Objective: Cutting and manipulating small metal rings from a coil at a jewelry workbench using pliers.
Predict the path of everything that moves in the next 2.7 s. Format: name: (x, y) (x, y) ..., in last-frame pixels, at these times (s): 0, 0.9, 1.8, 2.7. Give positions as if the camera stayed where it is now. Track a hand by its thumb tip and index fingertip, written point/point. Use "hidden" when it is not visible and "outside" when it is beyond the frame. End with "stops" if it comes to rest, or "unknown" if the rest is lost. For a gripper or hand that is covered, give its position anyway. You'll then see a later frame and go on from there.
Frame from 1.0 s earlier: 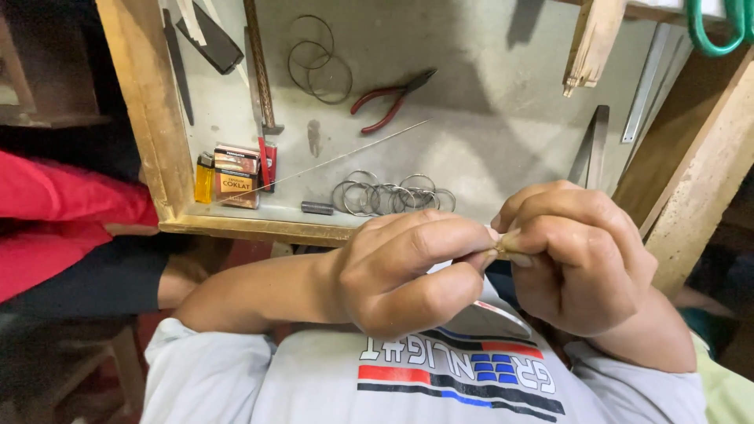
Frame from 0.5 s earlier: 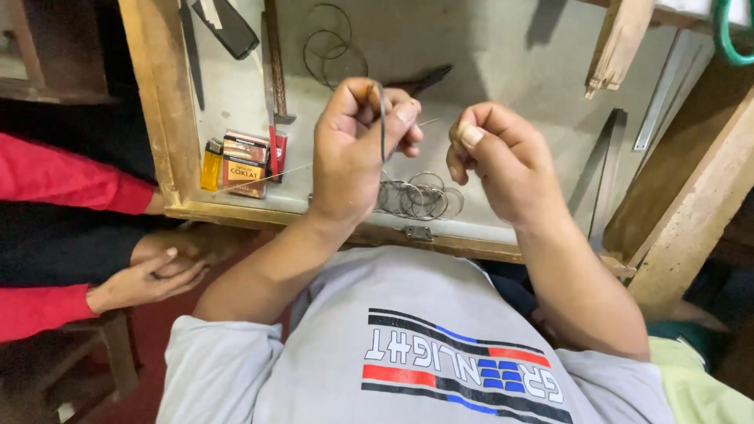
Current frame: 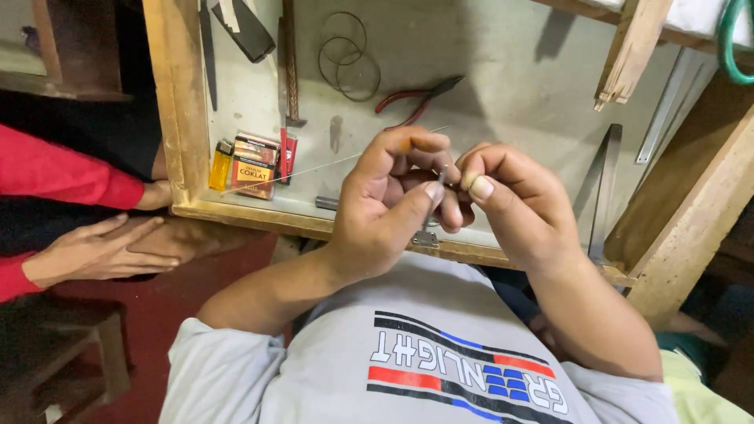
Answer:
thin silver metal ring: (434, 203) (370, 234) (417, 108) (417, 154)
left hand: (436, 189)/(439, 147) (400, 192)/(408, 197) (437, 39)/(430, 58) (450, 104)/(451, 106)
right hand: (477, 183)/(470, 194) (434, 198)/(426, 195) (463, 220)/(462, 226) (479, 234)/(471, 234)

